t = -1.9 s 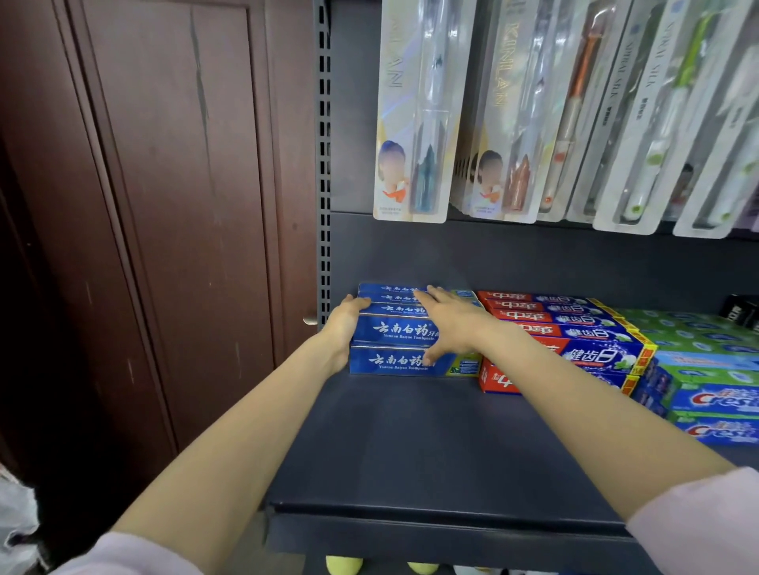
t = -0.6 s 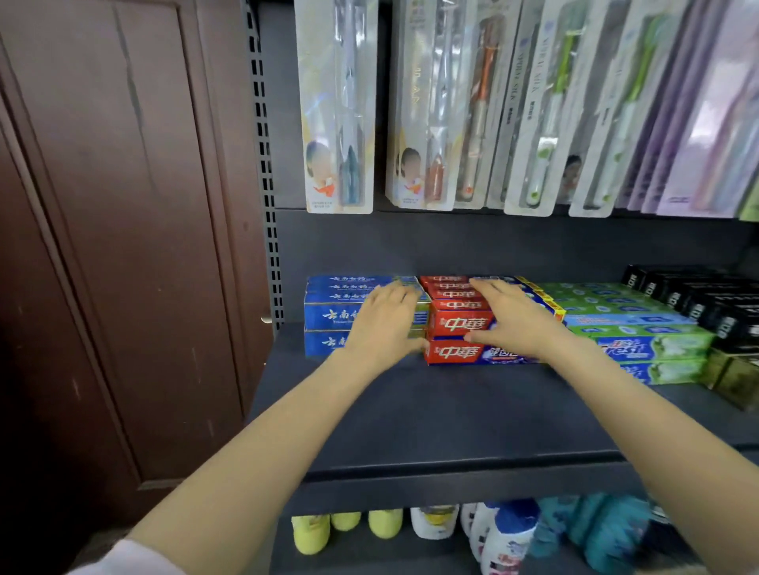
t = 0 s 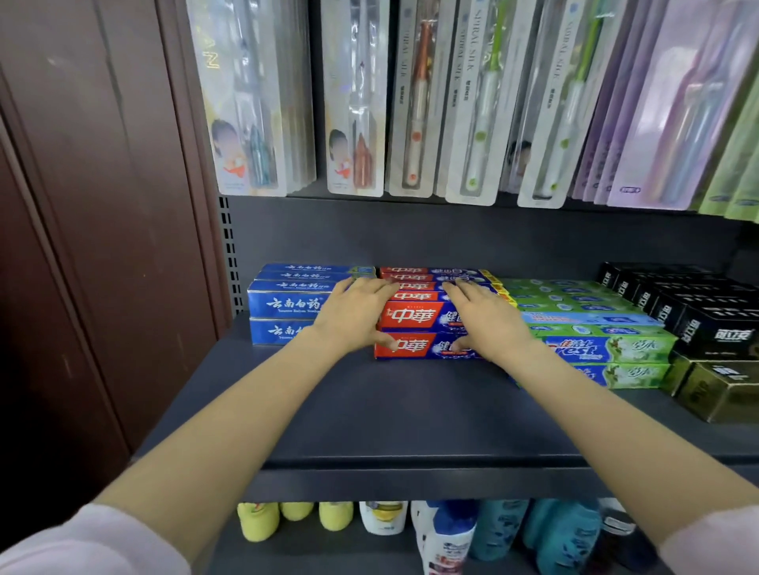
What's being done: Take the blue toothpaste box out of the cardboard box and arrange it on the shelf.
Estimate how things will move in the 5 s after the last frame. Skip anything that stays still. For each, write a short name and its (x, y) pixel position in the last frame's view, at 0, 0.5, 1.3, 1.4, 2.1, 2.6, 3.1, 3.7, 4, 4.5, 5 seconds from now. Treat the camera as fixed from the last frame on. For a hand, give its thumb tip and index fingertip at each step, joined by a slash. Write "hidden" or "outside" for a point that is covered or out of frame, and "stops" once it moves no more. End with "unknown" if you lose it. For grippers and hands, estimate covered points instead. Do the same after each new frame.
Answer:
left hand: (399, 339)/(399, 276) (396, 336)/(400, 274) (411, 328)/(401, 271) (411, 328)/(401, 271) (410, 331)/(395, 269) (481, 332)/(483, 285) (539, 325)/(525, 344) (526, 281)/(505, 292) (500, 286)/(486, 273) stops
right hand: (451, 345)/(446, 274) (445, 349)/(444, 273) (452, 277)/(470, 272) (452, 276)/(471, 271) (461, 340)/(453, 270) (516, 327)/(536, 305) (570, 361)/(571, 302) (563, 297)/(566, 283) (548, 297)/(551, 285) (520, 285)/(524, 283) (534, 289)/(531, 286)

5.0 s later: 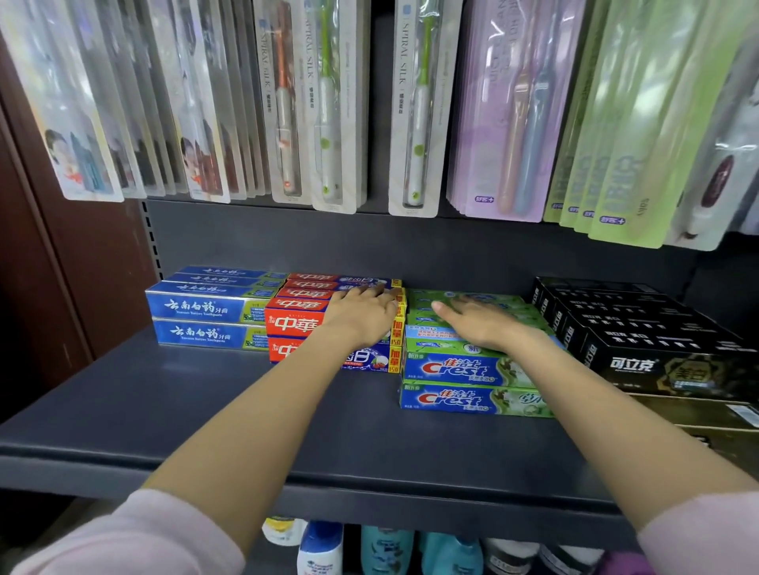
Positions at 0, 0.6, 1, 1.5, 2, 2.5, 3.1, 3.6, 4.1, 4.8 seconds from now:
left hand: (392, 299)/(394, 284) (393, 301)/(394, 287) (437, 354)/(432, 305) (431, 385)/(433, 322) (485, 384)/(481, 317) (636, 420)/(587, 335) (633, 330)/(593, 316) (564, 293)/(551, 280) (567, 289)/(560, 283) (635, 385)/(595, 334)
right hand: (433, 302)/(448, 299) (430, 314)/(446, 307) (458, 408)/(460, 316) (471, 404)/(464, 317) (548, 406)/(559, 302) (624, 436)/(632, 318) (701, 366)/(701, 330) (598, 299)/(600, 284) (606, 286)/(598, 278) (693, 452)/(694, 330)

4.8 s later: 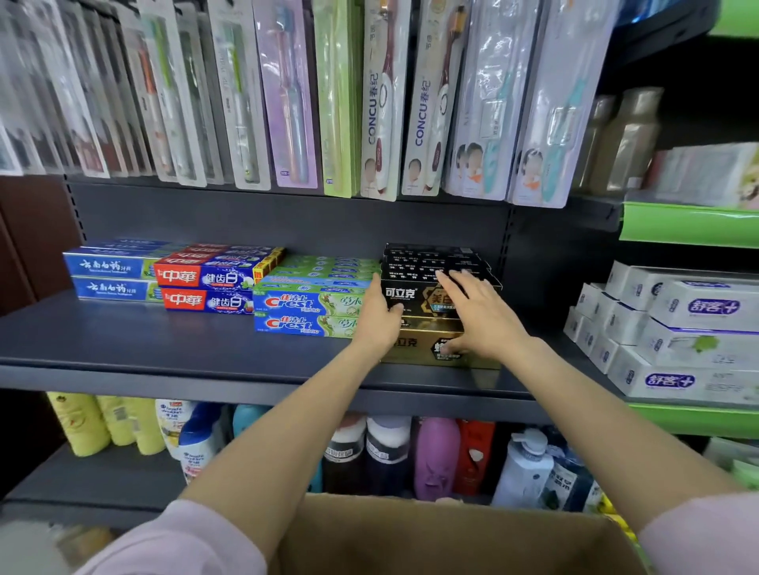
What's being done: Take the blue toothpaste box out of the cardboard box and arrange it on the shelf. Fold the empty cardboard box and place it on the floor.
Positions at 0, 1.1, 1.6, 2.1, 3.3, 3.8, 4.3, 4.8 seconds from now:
open brown cardboard box: (451, 541) (451, 541) (451, 541) (451, 541) outside outside hidden hidden
left hand: (399, 305)/(385, 274) (408, 343)/(404, 267) (382, 328)/(378, 305) (270, 458)/(268, 473) outside unknown
right hand: (435, 350)/(440, 266) (437, 352)/(441, 269) (413, 342)/(414, 309) (315, 464)/(318, 458) outside unknown

